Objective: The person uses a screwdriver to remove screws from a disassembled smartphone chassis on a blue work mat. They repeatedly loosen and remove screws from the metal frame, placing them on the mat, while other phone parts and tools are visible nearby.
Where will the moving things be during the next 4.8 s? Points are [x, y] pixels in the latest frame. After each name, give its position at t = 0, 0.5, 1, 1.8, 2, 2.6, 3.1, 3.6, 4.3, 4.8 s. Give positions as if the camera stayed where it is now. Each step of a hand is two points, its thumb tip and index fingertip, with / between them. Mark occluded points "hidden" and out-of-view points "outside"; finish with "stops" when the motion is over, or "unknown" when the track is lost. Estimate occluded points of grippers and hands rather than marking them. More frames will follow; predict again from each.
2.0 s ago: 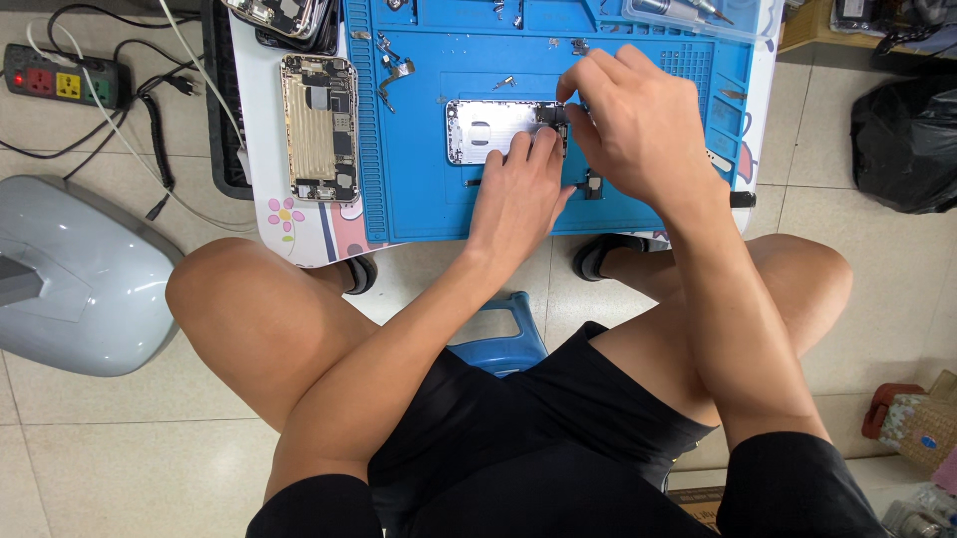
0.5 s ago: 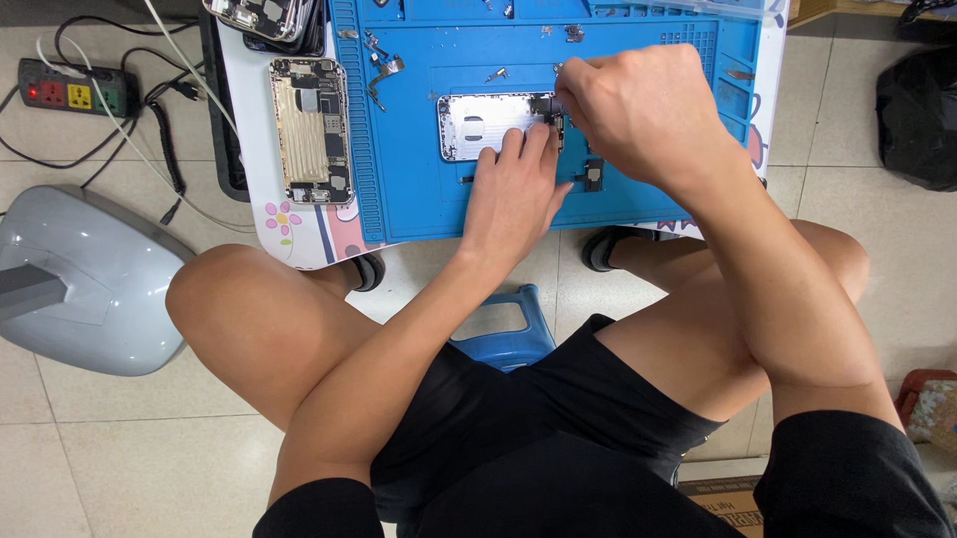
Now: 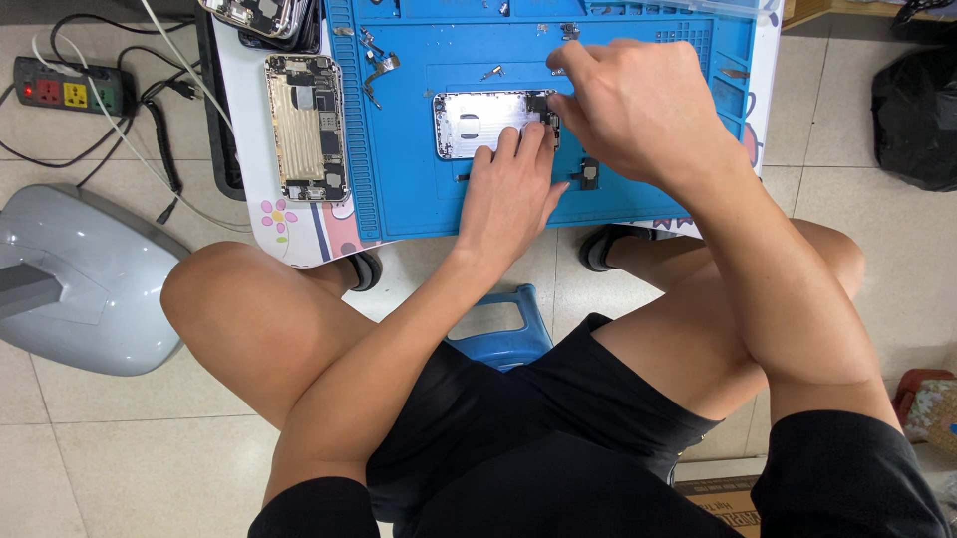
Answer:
blue metal precision screwdriver: hidden hidden hidden hidden hidden hidden hidden hidden [622, 85] [789, 121]
left hand: [565, 183]/[541, 128] [564, 185]/[538, 132] [565, 186]/[537, 135] [564, 186]/[537, 137] [563, 186]/[538, 135] [565, 185]/[540, 132] [566, 184]/[539, 132] [566, 185]/[540, 132] [578, 177]/[546, 122] [547, 160]/[552, 113]
right hand: [560, 90]/[581, 73] [569, 89]/[568, 78] [561, 90]/[592, 107] [561, 105]/[594, 100] [562, 97]/[593, 99] [565, 99]/[594, 98] [561, 100]/[584, 94] [565, 103]/[593, 97] [603, 87]/[616, 92] [800, 108]/[796, 109]

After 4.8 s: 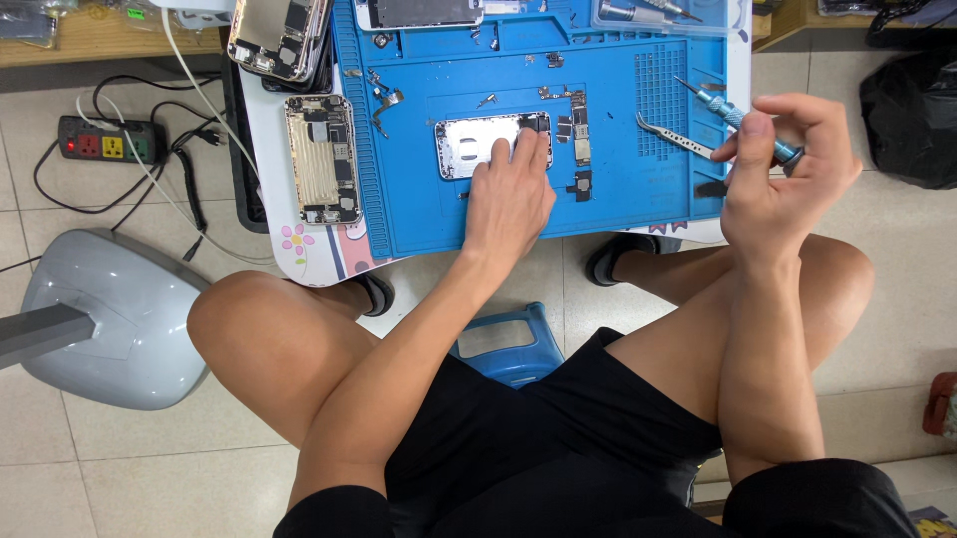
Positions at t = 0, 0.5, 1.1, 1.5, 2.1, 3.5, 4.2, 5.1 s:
blue metal precision screwdriver: [743, 123] [762, 136] [689, 152] [684, 147] [665, 147] [641, 133] [626, 128] [580, 126]
left hand: [537, 177]/[538, 135] [538, 174]/[536, 145] [527, 192]/[516, 198] [536, 198]/[530, 210] [531, 190]/[534, 200] [545, 129]/[562, 135] [537, 131]/[559, 132] [537, 183]/[534, 156]
right hand: [750, 110]/[749, 111] [731, 116]/[747, 126] [689, 129]/[656, 140] [685, 121]/[651, 133] [660, 122]/[631, 135] [596, 118]/[594, 119] [590, 119]/[591, 123] [551, 126]/[563, 134]

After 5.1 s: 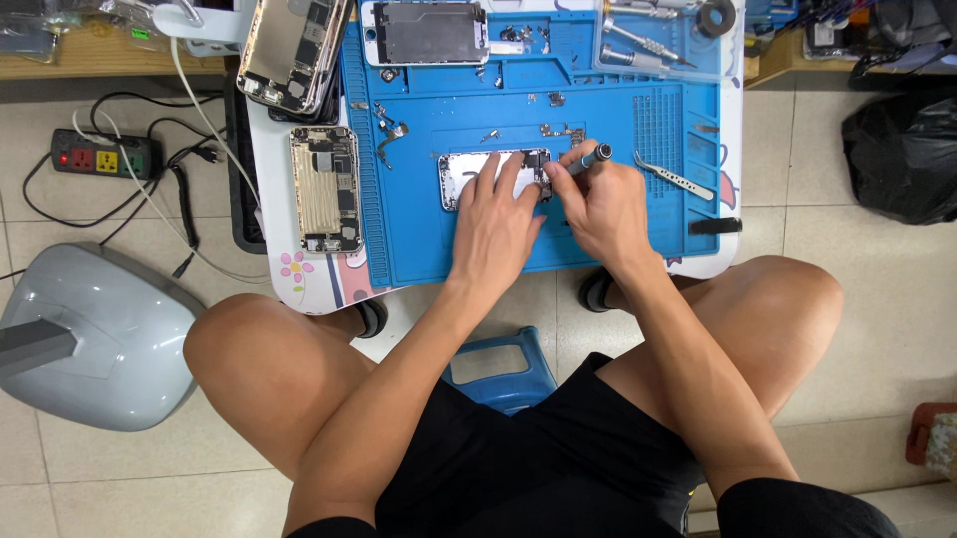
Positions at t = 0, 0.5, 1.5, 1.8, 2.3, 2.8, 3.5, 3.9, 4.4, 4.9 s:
left hand: [537, 217]/[534, 191] [539, 221]/[535, 193] [540, 224]/[536, 195] [539, 223]/[537, 194] [540, 222]/[538, 193] [540, 223]/[537, 194] [542, 223]/[536, 185] [519, 194]/[525, 164] [539, 175]/[587, 151] [533, 164]/[588, 150]
right hand: [553, 164]/[563, 171] [548, 164]/[561, 170] [547, 165]/[557, 172] [548, 167]/[558, 172] [548, 167]/[558, 171] [547, 169]/[558, 173] [541, 166]/[554, 171] [541, 168]/[548, 172] [578, 162]/[575, 166] [578, 172]/[553, 162]

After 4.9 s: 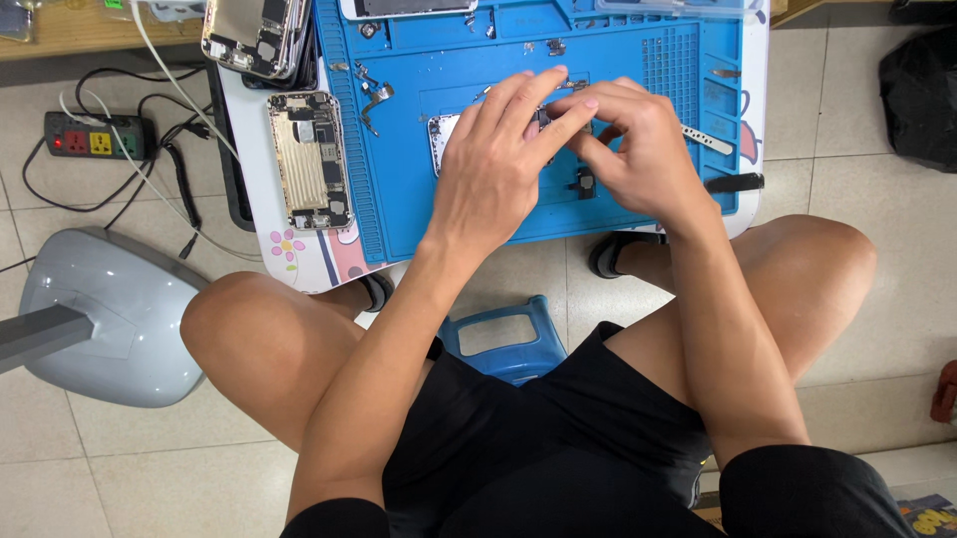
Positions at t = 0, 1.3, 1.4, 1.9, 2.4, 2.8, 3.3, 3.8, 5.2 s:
blue metal precision screwdriver: [576, 127] [570, 122] [575, 122] [575, 123] [548, 117] [548, 120] hidden hidden hidden
left hand: [526, 121]/[587, 101] [560, 120]/[563, 114] [565, 124]/[565, 116] [530, 179]/[524, 138] [529, 181]/[528, 140] [530, 178]/[529, 140] [528, 179]/[528, 142] [530, 179]/[526, 137] [529, 181]/[526, 132]
right hand: [577, 127]/[549, 117] [559, 114]/[551, 122] [559, 112]/[555, 129] [566, 127]/[567, 121] [565, 124]/[561, 118] [560, 126]/[556, 116] [564, 137]/[555, 113] [560, 117]/[562, 118] [532, 105]/[540, 107]

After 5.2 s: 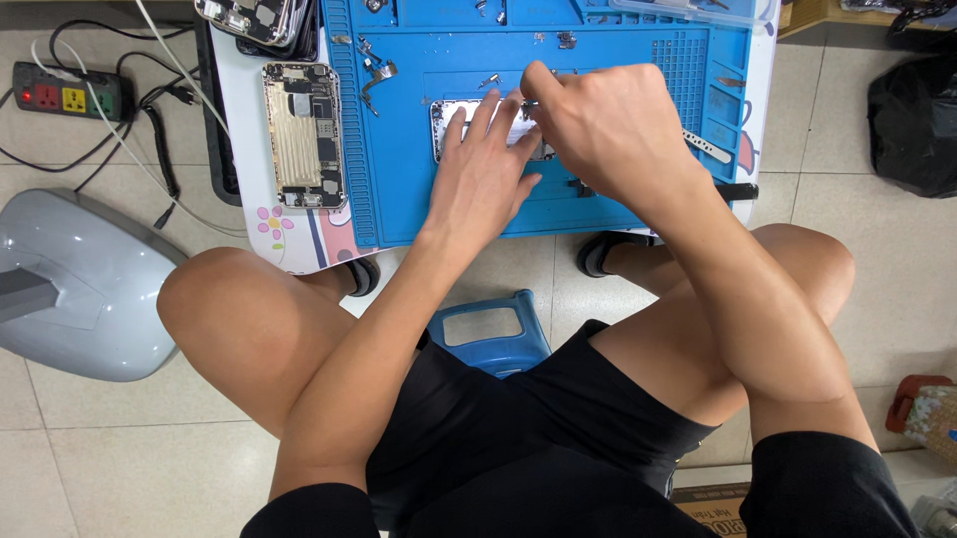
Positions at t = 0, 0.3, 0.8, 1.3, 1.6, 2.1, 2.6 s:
right hand: [546, 98]/[555, 101] [555, 97]/[553, 89] [554, 93]/[573, 96] [545, 107]/[567, 103] [556, 104]/[557, 89] [521, 112]/[555, 93] [566, 104]/[555, 88]

